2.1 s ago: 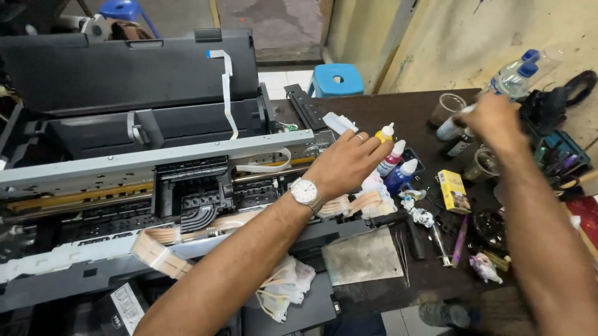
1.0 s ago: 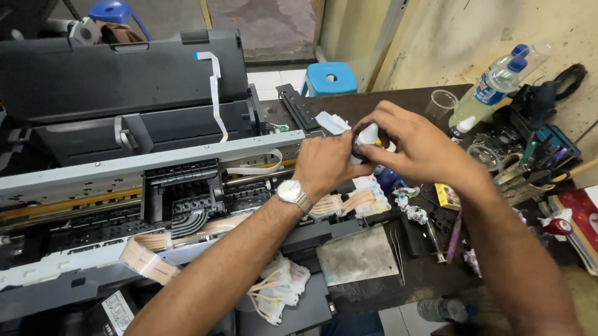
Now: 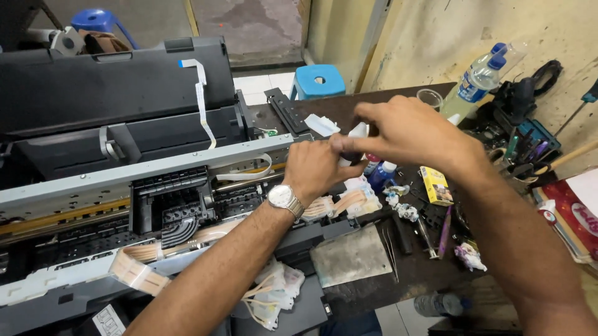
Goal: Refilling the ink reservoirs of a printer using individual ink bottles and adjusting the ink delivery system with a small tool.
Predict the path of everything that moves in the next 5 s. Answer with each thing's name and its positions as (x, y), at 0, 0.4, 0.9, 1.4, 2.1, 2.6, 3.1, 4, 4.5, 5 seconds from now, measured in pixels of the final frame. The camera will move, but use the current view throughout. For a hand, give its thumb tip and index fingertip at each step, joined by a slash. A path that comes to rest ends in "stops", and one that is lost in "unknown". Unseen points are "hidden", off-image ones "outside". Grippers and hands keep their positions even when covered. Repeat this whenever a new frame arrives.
white nozzle cap: (359, 133) (401, 180) (437, 221) (421, 242) stops
metal tweezers: (390, 252) (390, 252) (390, 252) (390, 252) (390, 252) (390, 252) (390, 252) (415, 243) (387, 198) (379, 191)
small crumpled white tissue: hidden hidden hidden hidden hidden hidden hidden hidden (352, 161) (362, 170)
left hand: (370, 168)/(333, 156) (368, 171)/(336, 151) (370, 168)/(337, 148) (370, 169)/(337, 150) (369, 173)/(336, 151) (369, 149)/(336, 128) (371, 148)/(340, 135) (351, 130)/(350, 133) (347, 177)/(362, 145) (374, 191)/(374, 153)
right hand: (343, 147)/(356, 132) (373, 138)/(354, 123) (429, 235)/(431, 216) (419, 253)/(417, 235) (350, 186)/(354, 145) (329, 177)/(342, 163) (378, 186)/(383, 168) (424, 268)/(422, 250) (387, 213)/(391, 197) (377, 206)/(386, 192)

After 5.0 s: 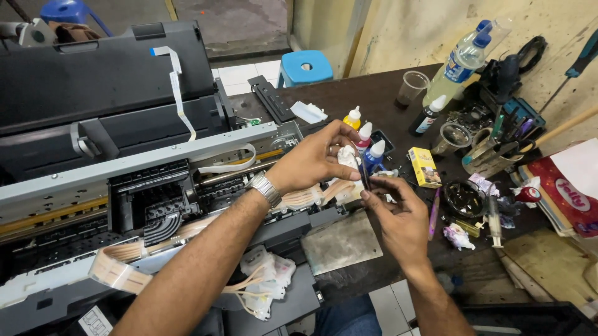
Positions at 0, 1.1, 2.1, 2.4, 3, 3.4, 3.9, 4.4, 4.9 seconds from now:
metal tweezers: (365, 177) (382, 193) (374, 191) (373, 191) (394, 170) (395, 127) (367, 117) (362, 117) (360, 121)
small crumpled white tissue: (347, 156) (344, 139) (358, 162) (356, 161) (327, 124) (323, 113) (319, 113) stops
left hand: (360, 177)/(359, 139) (360, 148)/(364, 129) (353, 168)/(364, 159) (353, 168)/(364, 161) (339, 122)/(322, 128) (334, 150)/(321, 128) (334, 150)/(322, 136) stops
right hand: (364, 193)/(372, 177) (385, 201)/(384, 191) (383, 198)/(376, 189) (384, 199)/(377, 190) (405, 175)/(399, 160) (390, 130)/(385, 117) (358, 115)/(354, 105) (355, 116)/(348, 112) (352, 117)/(346, 116)

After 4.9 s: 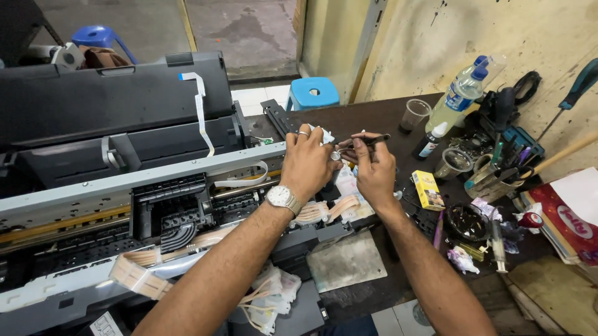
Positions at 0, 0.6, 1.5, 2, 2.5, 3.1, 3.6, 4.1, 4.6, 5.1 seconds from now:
metal tweezers: (364, 143) (365, 142) (367, 143) (369, 142) (367, 146) (367, 150) (360, 156) (356, 159) (355, 164) (353, 165)
right hand: (358, 139)/(352, 138) (350, 139)/(347, 137) (362, 139)/(358, 135) (366, 138)/(363, 134) (364, 140)/(359, 139) (366, 143)/(362, 143) (362, 161)/(364, 153) (362, 161)/(357, 155) (361, 161)/(357, 157) (360, 164)/(356, 160)

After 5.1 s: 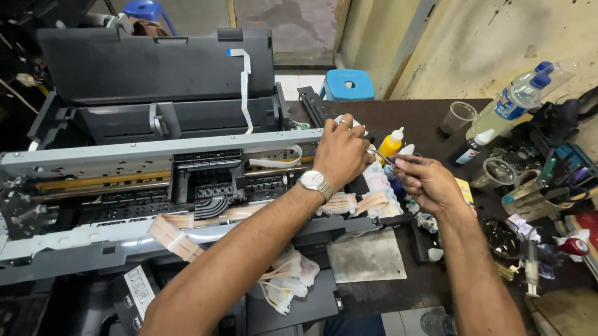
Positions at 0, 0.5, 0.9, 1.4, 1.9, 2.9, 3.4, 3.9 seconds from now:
metal tweezers: (389, 161) (386, 163) (387, 163) (389, 162) (417, 160) (390, 156) (392, 156) (393, 160)
right hand: (396, 161)/(392, 157) (392, 163)/(390, 159) (393, 166)/(390, 160) (395, 164)/(392, 160) (412, 167)/(412, 152) (397, 162)/(393, 157) (394, 158)/(389, 152) (394, 161)/(389, 157)

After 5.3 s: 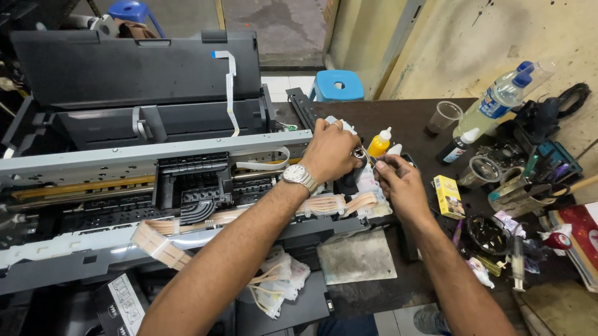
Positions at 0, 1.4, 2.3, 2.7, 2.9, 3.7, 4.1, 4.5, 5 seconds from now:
metal tweezers: (376, 162) (376, 139) (378, 137) (381, 137) (382, 137) (415, 144) (528, 210) (528, 220) (533, 212)
right hand: (379, 163)/(374, 161) (367, 145)/(365, 149) (370, 148)/(371, 150) (372, 148)/(372, 152) (374, 149)/(373, 153) (405, 153)/(408, 160) (502, 208)/(518, 206) (499, 228)/(530, 221) (516, 210)/(533, 223)

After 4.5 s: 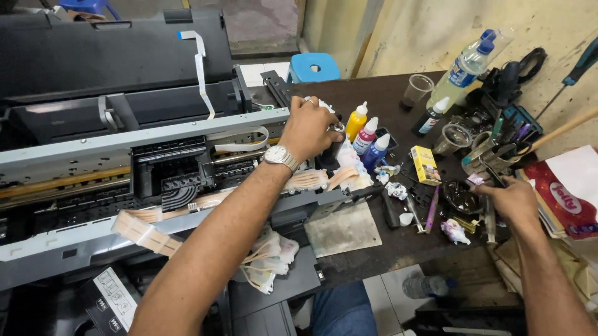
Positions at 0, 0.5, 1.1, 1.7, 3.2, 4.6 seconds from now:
white nozzle cap: (406, 218) (406, 218) (406, 218) (406, 218) (337, 124) (337, 123)
metal tweezers: (496, 177) (499, 169) (394, 225) (379, 228) stops
small crumpled white tissue: (324, 105) (323, 105) (323, 105) (321, 103) (313, 101) (312, 101)
left hand: (342, 136)/(335, 125) (342, 137)/(334, 128) (342, 136)/(334, 126) (341, 136)/(332, 126) (339, 146)/(332, 90) (338, 146)/(329, 89)
right hand: (472, 188)/(498, 179) (486, 169)/(501, 181) (390, 229)/(399, 234) (406, 226)/(412, 209) (341, 127)/(341, 119) (333, 142)/(343, 115)

